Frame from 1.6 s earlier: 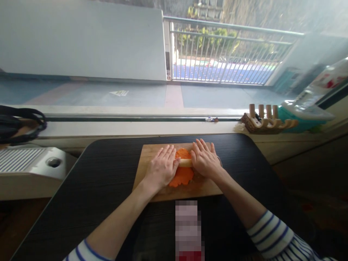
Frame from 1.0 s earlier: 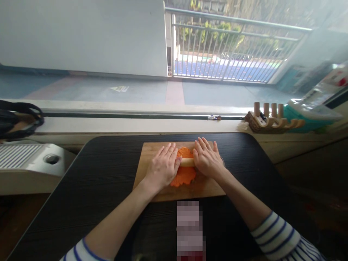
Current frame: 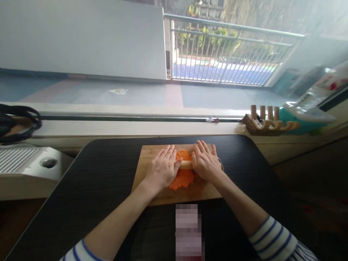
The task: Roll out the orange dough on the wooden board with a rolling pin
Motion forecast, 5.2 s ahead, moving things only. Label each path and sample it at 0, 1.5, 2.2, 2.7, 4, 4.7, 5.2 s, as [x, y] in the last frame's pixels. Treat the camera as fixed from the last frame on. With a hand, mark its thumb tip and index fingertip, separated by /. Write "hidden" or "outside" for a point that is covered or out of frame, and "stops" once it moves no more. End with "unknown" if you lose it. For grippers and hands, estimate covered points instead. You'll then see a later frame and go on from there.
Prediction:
wooden rolling pin: [186, 165] [185, 165] [183, 169] [178, 169] [182, 166] [185, 158] [185, 157]
left hand: [181, 161]/[177, 150] [181, 162]/[176, 151] [173, 177]/[171, 168] [167, 178]/[165, 174] [175, 171]/[173, 166] [177, 148]/[175, 142] [177, 147]/[176, 142]
right hand: [195, 154]/[195, 145] [194, 156]/[194, 147] [198, 172]/[194, 164] [191, 171]/[186, 163] [194, 169]/[192, 160] [195, 150]/[192, 147] [196, 150]/[192, 145]

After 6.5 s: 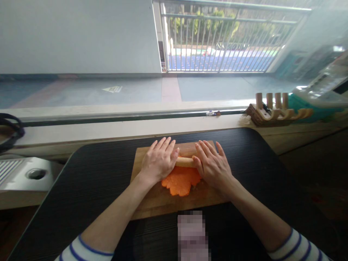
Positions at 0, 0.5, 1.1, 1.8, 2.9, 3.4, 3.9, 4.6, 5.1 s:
wooden rolling pin: [185, 162] [185, 160] [185, 157] [185, 161] [184, 164] [185, 157] [186, 160] [184, 180] [185, 170]
left hand: [177, 151]/[175, 141] [176, 147]/[175, 139] [176, 143]/[175, 137] [176, 151]/[175, 144] [179, 157]/[173, 147] [177, 145]/[173, 137] [178, 149]/[173, 142] [182, 192]/[171, 168] [181, 173]/[171, 154]
right hand: [195, 157]/[195, 144] [196, 153]/[195, 143] [196, 148]/[193, 141] [196, 156]/[195, 145] [193, 163]/[194, 148] [193, 150]/[193, 141] [194, 152]/[193, 144] [197, 198]/[197, 173] [193, 178]/[195, 156]

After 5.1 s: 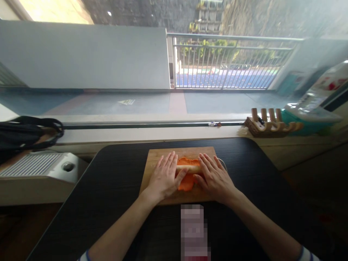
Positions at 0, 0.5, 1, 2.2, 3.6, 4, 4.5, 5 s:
wooden rolling pin: [189, 169] [189, 164] [188, 161] [190, 167] [187, 170] [186, 168] [184, 166] [187, 169]
left hand: [186, 170]/[177, 156] [186, 158]/[178, 150] [184, 152]/[179, 145] [185, 166]/[180, 154] [177, 171]/[172, 164] [178, 168]/[171, 160] [178, 168]/[171, 161] [183, 175]/[176, 162]
right hand: [195, 176]/[198, 158] [194, 164]/[197, 151] [194, 157]/[195, 148] [195, 171]/[197, 156] [199, 169]/[195, 158] [194, 162]/[192, 152] [188, 154]/[186, 147] [194, 160]/[192, 151]

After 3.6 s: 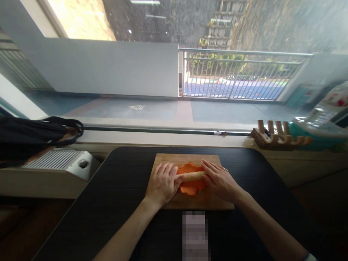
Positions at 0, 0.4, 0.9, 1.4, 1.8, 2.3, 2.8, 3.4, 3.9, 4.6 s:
wooden rolling pin: [191, 176] [191, 174] [189, 172] [191, 175] [195, 179] [195, 183] [187, 182] [184, 175] [185, 172] [185, 169]
left hand: [182, 176]/[177, 168] [183, 173]/[176, 165] [183, 173]/[177, 165] [187, 181]/[181, 167] [189, 191]/[185, 175] [182, 190]/[183, 181] [172, 190]/[173, 186] [176, 170]/[169, 161] [175, 163]/[168, 155] [175, 157]/[169, 151]
right hand: [204, 176]/[200, 165] [199, 169]/[197, 159] [193, 160]/[191, 153] [198, 167]/[197, 158] [204, 178]/[203, 164] [212, 186]/[205, 179] [200, 183]/[196, 179] [193, 165]/[191, 162] [193, 160]/[192, 156] [193, 157]/[192, 152]

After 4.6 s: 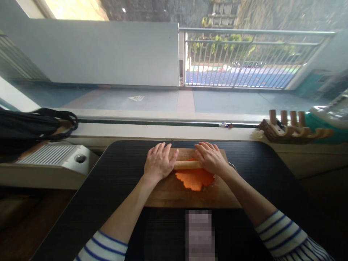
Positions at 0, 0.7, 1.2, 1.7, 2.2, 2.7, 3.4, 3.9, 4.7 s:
wooden rolling pin: [188, 165] [187, 161] [187, 165] [188, 174] [187, 183] [187, 189] [187, 190] [187, 178] [187, 193]
left hand: [177, 152]/[170, 145] [176, 144]/[172, 142] [176, 154]/[173, 149] [176, 169]/[172, 157] [176, 186]/[173, 172] [176, 197]/[173, 181] [177, 200]/[172, 180] [179, 179]/[174, 162] [176, 202]/[174, 183]
right hand: [197, 151]/[195, 146] [198, 145]/[195, 143] [198, 154]/[195, 147] [199, 168]/[197, 156] [201, 184]/[197, 170] [203, 194]/[198, 180] [203, 198]/[198, 181] [199, 177]/[197, 163] [204, 204]/[199, 186]

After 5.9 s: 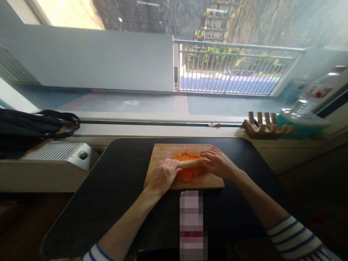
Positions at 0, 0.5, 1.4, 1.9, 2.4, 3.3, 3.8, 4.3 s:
wooden rolling pin: [190, 164] [189, 163] [189, 170] [190, 175] [187, 164] [193, 167] [189, 162] [189, 162]
left hand: [180, 169]/[180, 167] [182, 159]/[179, 151] [185, 172]/[181, 159] [183, 179]/[182, 166] [175, 167]/[169, 153] [185, 165]/[180, 156] [183, 158]/[177, 150] [182, 157]/[177, 150]
right hand: [203, 160]/[198, 159] [198, 153]/[195, 144] [200, 166]/[201, 155] [200, 179]/[200, 164] [206, 173]/[204, 165] [200, 169]/[196, 158] [193, 150]/[192, 143] [194, 148]/[193, 142]

